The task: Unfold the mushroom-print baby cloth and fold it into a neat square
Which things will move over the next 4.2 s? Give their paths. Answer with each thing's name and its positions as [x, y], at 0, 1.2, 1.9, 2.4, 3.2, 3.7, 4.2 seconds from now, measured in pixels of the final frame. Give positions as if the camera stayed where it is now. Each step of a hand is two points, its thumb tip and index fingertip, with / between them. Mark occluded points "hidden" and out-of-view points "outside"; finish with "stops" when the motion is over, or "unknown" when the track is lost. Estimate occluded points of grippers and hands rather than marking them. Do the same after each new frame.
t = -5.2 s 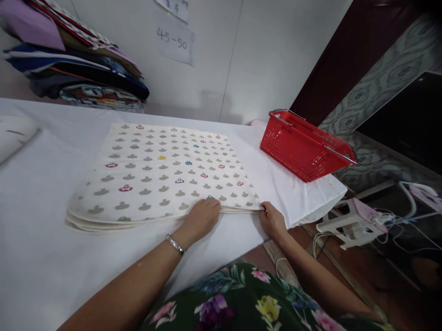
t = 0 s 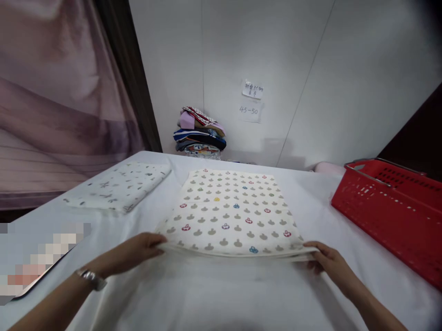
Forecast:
mushroom-print baby cloth: [233, 208] [234, 196] [240, 209] stops
left hand: [165, 247]/[166, 249] [270, 234]/[272, 224] [247, 265]/[250, 253] [304, 255]/[304, 255] [314, 269]/[316, 271] [320, 276]/[316, 265] [321, 262]/[319, 268]
right hand: [310, 249]/[303, 246] [305, 239]/[301, 239] [312, 261]/[306, 260] [312, 264]/[305, 253] [312, 262]/[310, 262] [315, 265]/[310, 262] [320, 269]/[309, 258]

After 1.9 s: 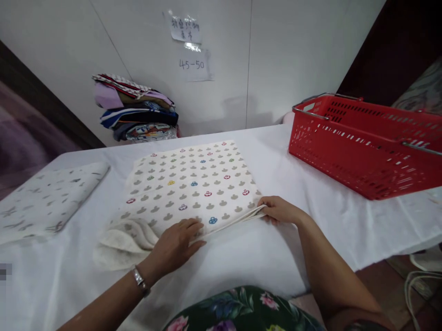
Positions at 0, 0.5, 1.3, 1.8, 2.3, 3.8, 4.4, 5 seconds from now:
left hand: [202, 239]/[205, 227] [255, 211]/[257, 210] [261, 221]/[265, 221] [266, 225]/[266, 215] [268, 213]/[267, 217] [268, 219]/[270, 225] [279, 230]/[274, 214] [284, 236]/[273, 211]
right hand: [264, 212]/[259, 213] [262, 216]/[258, 208] [262, 215]/[262, 214] [263, 217]/[262, 214] [267, 218]/[260, 212] [270, 217]/[269, 215] [272, 213]/[269, 212] [272, 215]/[269, 207]

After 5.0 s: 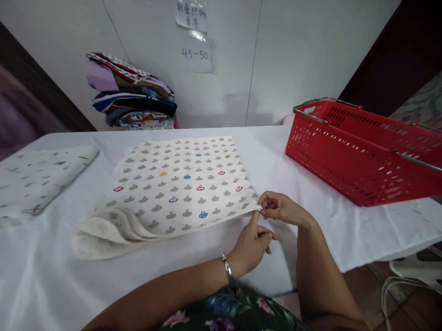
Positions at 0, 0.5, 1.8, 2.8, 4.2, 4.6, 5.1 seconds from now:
left hand: [273, 235]/[264, 210] [274, 233]/[269, 217] [232, 212]/[239, 208] [237, 215]/[242, 214] [244, 219]/[243, 220] [246, 226]/[247, 225] [247, 229]/[247, 230]
right hand: [262, 214]/[260, 206] [260, 216]/[255, 210] [260, 211]/[258, 212] [262, 213]/[261, 213] [262, 213]/[260, 214] [258, 218]/[261, 217] [263, 222]/[262, 223]

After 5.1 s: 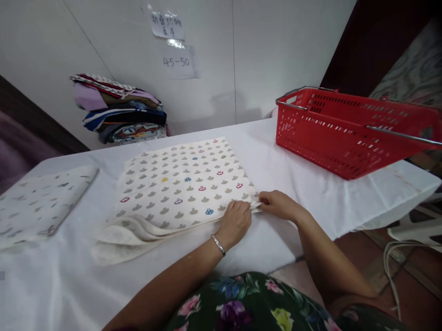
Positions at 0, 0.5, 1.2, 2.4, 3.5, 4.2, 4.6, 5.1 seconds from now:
mushroom-print baby cloth: [180, 186] [177, 188] [181, 188] [172, 194] [173, 196] [172, 196] [172, 198] [178, 196]
left hand: [249, 215]/[250, 216] [251, 216]/[250, 216] [240, 221]/[240, 222] [225, 232]/[229, 233] [226, 234]/[228, 233] [227, 235]/[228, 238] [225, 233]/[227, 235] [224, 233]/[227, 233]
right hand: [262, 206]/[262, 208] [261, 217]/[253, 211] [255, 219]/[252, 216] [253, 219]/[248, 214] [243, 229]/[238, 223] [246, 229]/[240, 227] [233, 233]/[232, 231] [231, 235]/[230, 234]

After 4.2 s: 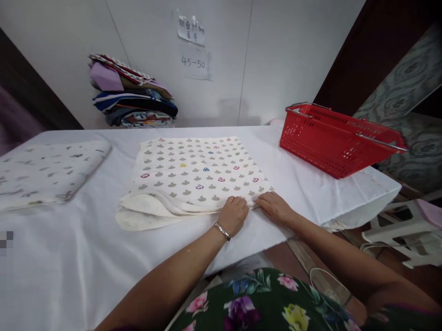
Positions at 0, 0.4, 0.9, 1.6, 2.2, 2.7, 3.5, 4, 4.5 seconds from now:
left hand: [245, 210]/[245, 213] [244, 207]/[244, 210] [243, 208]/[244, 208] [199, 216]/[201, 209] [185, 204]/[189, 206] [189, 212]/[196, 207] [167, 195]/[178, 193] [179, 217]/[184, 209] [185, 202]/[187, 202]
right hand: [261, 206]/[256, 205] [251, 208]/[248, 208] [249, 210]/[247, 210] [247, 210]/[244, 207] stops

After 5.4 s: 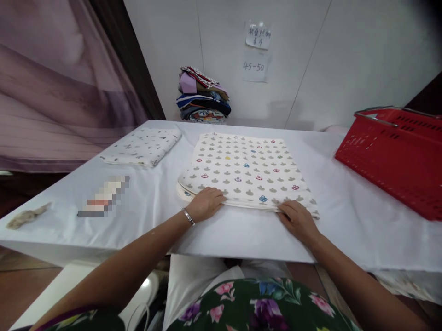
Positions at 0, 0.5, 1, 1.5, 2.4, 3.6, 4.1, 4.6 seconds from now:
mushroom-print baby cloth: [244, 167] [244, 168] [244, 167] [244, 169] [242, 169] [241, 165] [247, 102] [242, 136]
left hand: [224, 204]/[226, 202] [220, 197]/[223, 198] [221, 196]/[219, 201] [220, 199]/[222, 201] [213, 195]/[219, 199] [214, 195]/[215, 200] [217, 62]/[214, 62] unknown
right hand: [281, 212]/[278, 209] [281, 213]/[277, 209] [281, 213]/[277, 210] [280, 213]/[277, 210] [285, 206]/[281, 206] [296, 209]/[282, 199] [315, 73]/[310, 73] [305, 150]/[291, 147]

